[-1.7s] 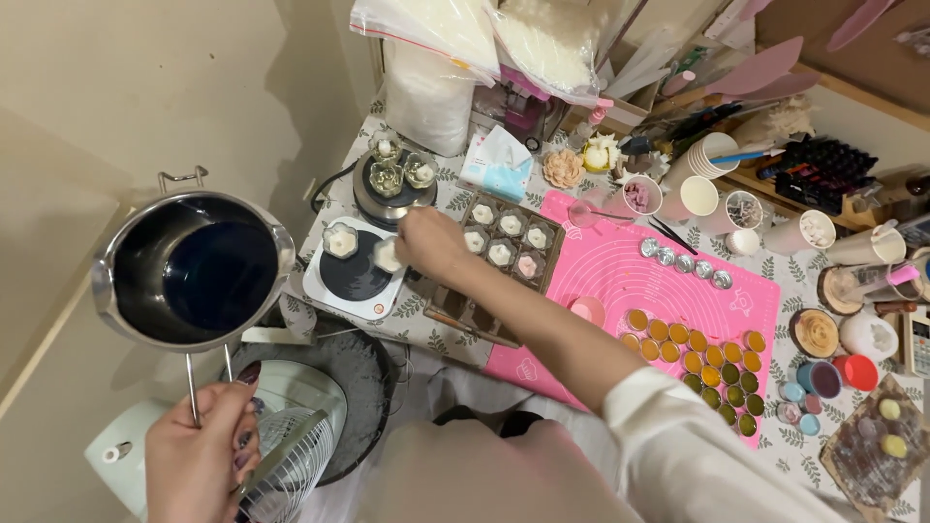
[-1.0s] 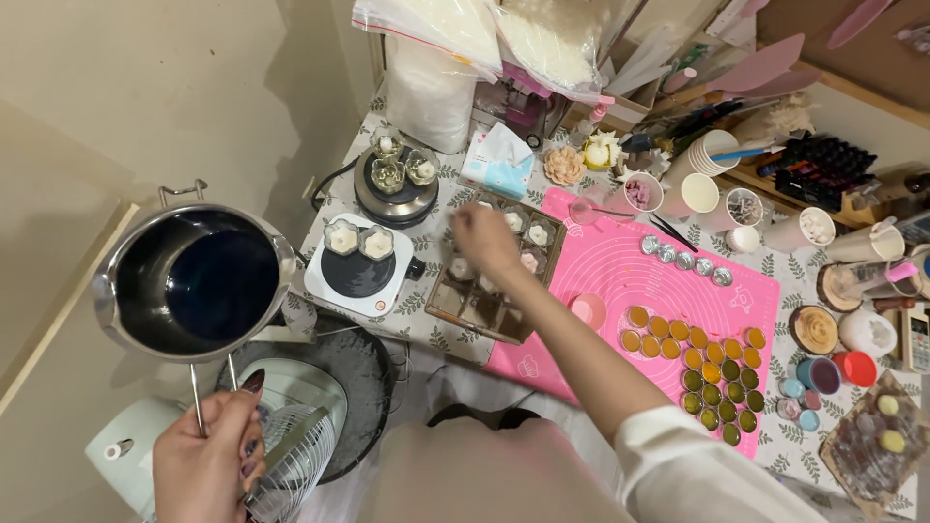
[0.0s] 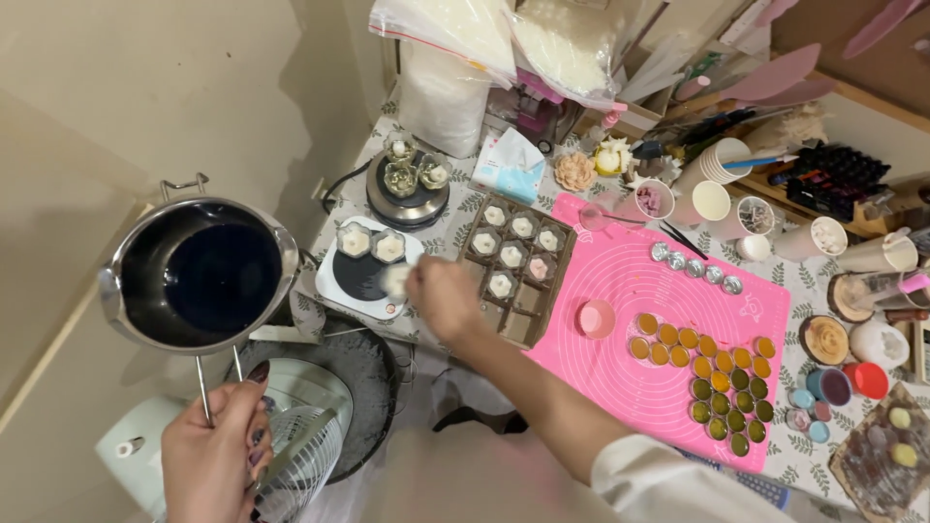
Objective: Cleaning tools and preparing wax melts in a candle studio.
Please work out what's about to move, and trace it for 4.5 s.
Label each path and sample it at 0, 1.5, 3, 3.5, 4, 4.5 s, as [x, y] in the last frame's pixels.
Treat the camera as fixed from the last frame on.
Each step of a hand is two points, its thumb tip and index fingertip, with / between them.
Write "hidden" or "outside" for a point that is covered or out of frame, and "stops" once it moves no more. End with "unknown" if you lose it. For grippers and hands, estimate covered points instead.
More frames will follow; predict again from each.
steel wax melting pot: [199, 275] [191, 268] [204, 264] [304, 236] [387, 236] [552, 253]
clear flower mold with white wax: [395, 280] [349, 266] stops
clear flower mold with white wax: [500, 286] [503, 287] [384, 274] stops
left hand: [258, 383]/[259, 405] [247, 381]/[250, 400] [259, 377]/[259, 403] [313, 366]/[308, 384] [365, 344]/[356, 374] [525, 355]/[516, 377]
right hand: [415, 274]/[419, 276] [517, 283]/[524, 285] [480, 281]/[477, 279] [519, 332]/[519, 326] [560, 342]/[558, 340] [687, 390]/[678, 392]

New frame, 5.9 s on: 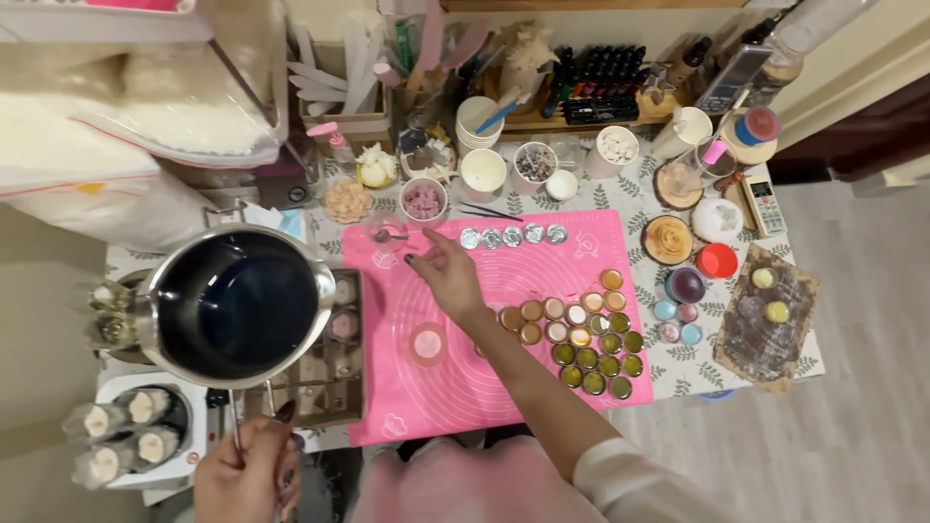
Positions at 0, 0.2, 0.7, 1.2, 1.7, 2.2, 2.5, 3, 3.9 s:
steel wax melting pot: [235, 305] [241, 303] [301, 282] [329, 281] [334, 288] [355, 294] [402, 291] [451, 283] [495, 263]
small metal spoon: [400, 238] [394, 236] [493, 259] [503, 285] [463, 243] [574, 239] [585, 238] [617, 253] [558, 258]
left hand: [284, 423]/[290, 438] [284, 419]/[287, 437] [321, 394]/[320, 422] [347, 394]/[346, 417] [352, 402]/[354, 415] [369, 414]/[368, 427] [423, 403]/[424, 425] [477, 385]/[482, 404] [522, 339]/[527, 362]
right hand: [412, 259]/[422, 233] [397, 242]/[397, 229] [542, 269]/[530, 262] [492, 229]/[490, 233] [474, 241]/[476, 233] [579, 231]/[587, 228] [596, 226]/[599, 223] [608, 205]/[611, 206] [600, 234]/[576, 238]

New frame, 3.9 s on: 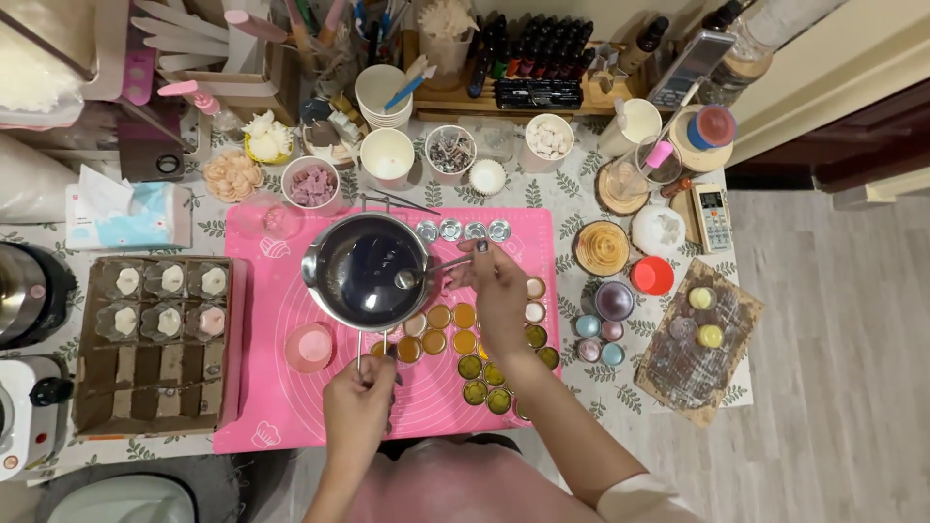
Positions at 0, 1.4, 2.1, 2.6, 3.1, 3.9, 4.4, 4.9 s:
steel wax melting pot: [368, 270] [340, 277] [322, 273] [328, 267] stops
small metal spoon: [433, 270] [436, 233] [435, 229] [385, 269] [403, 243] [429, 232] [380, 255] [402, 245]
left hand: [388, 359]/[391, 385] [376, 361]/[381, 373] [366, 359]/[375, 371] [373, 350]/[382, 367] [370, 347]/[377, 363] stops
right hand: [484, 247]/[461, 248] [482, 223]/[466, 224] [474, 231]/[458, 227] [421, 254]/[404, 254] [454, 229]/[437, 232] [467, 231]/[451, 228] [420, 240]/[405, 241] [451, 228]/[435, 232]

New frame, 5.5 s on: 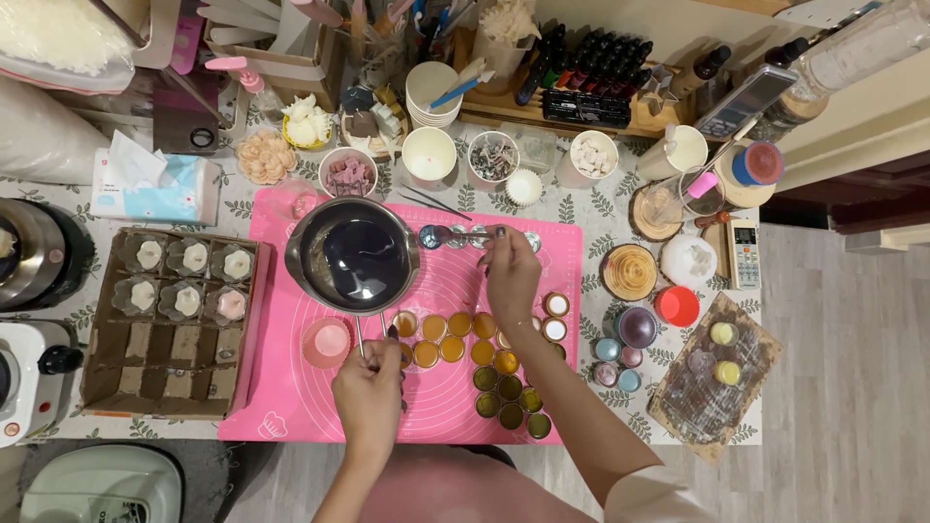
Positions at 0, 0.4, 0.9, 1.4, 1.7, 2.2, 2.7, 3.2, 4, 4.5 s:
small metal spoon: [459, 235] [465, 227] [415, 255] [438, 239] [461, 236] [454, 238] [420, 245] [419, 251] [455, 239] [441, 236]
right hand: [500, 233]/[487, 231] [512, 229]/[495, 225] [452, 243]/[436, 243] [491, 228]/[473, 232] [512, 227]/[495, 227] [484, 239]/[474, 234] [472, 235]/[455, 234] [472, 241]/[456, 241] [492, 237]/[481, 234] [498, 226]/[479, 230]

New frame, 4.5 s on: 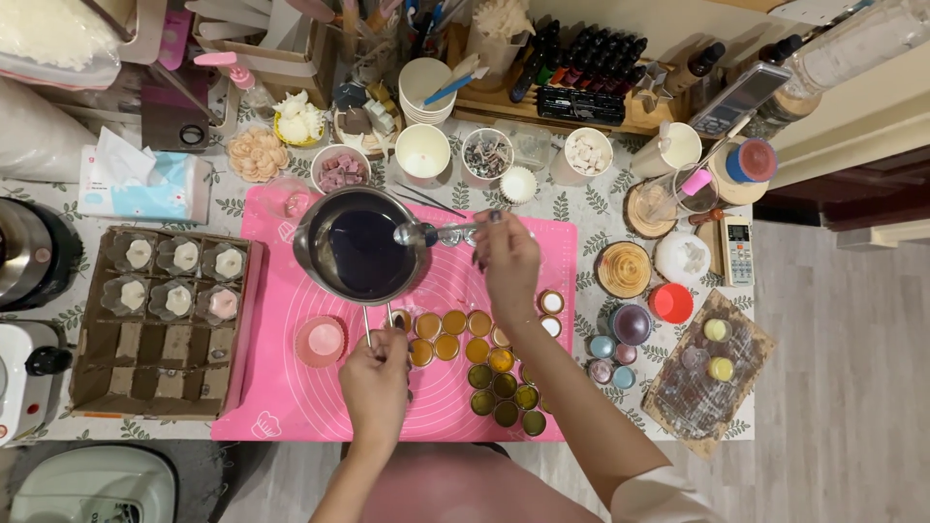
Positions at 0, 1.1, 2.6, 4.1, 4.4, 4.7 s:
small metal spoon: [437, 228] [484, 225] [473, 221] [453, 225] [483, 223] [476, 227]
left hand: [398, 331]/[405, 350] [407, 323]/[410, 340] [408, 320]/[411, 336] stops
right hand: [494, 218]/[475, 222] [529, 221]/[513, 220] [523, 215]/[506, 216] [506, 215]/[488, 218] [529, 216]/[513, 217] [513, 225]/[501, 221]

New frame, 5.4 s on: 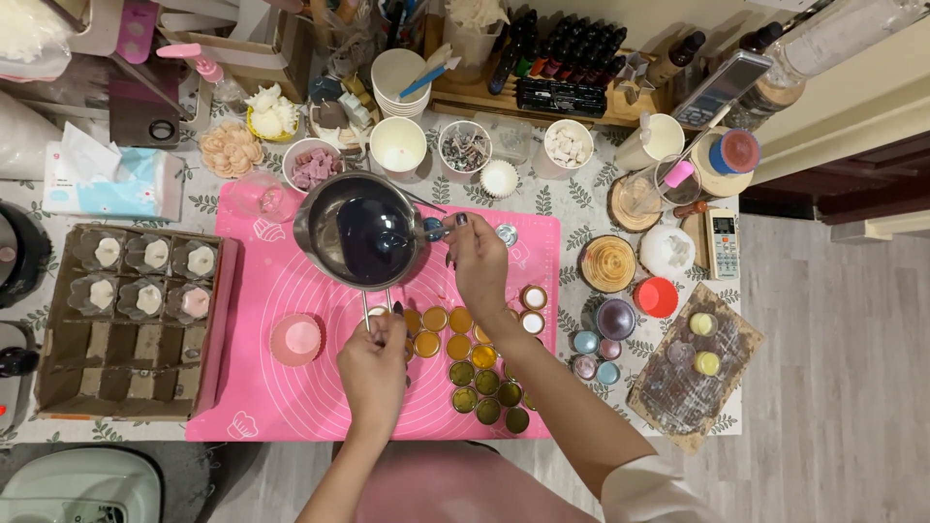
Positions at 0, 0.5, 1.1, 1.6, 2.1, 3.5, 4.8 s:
small metal spoon: [421, 235] [446, 222] [460, 228] [418, 236] [426, 233] [436, 235] [483, 229]
right hand: [462, 221]/[445, 223] [498, 212]/[481, 213] [494, 232]/[482, 226] [458, 226]/[443, 223] [478, 221]/[461, 223] [482, 226]/[465, 225] [511, 232]/[500, 226]

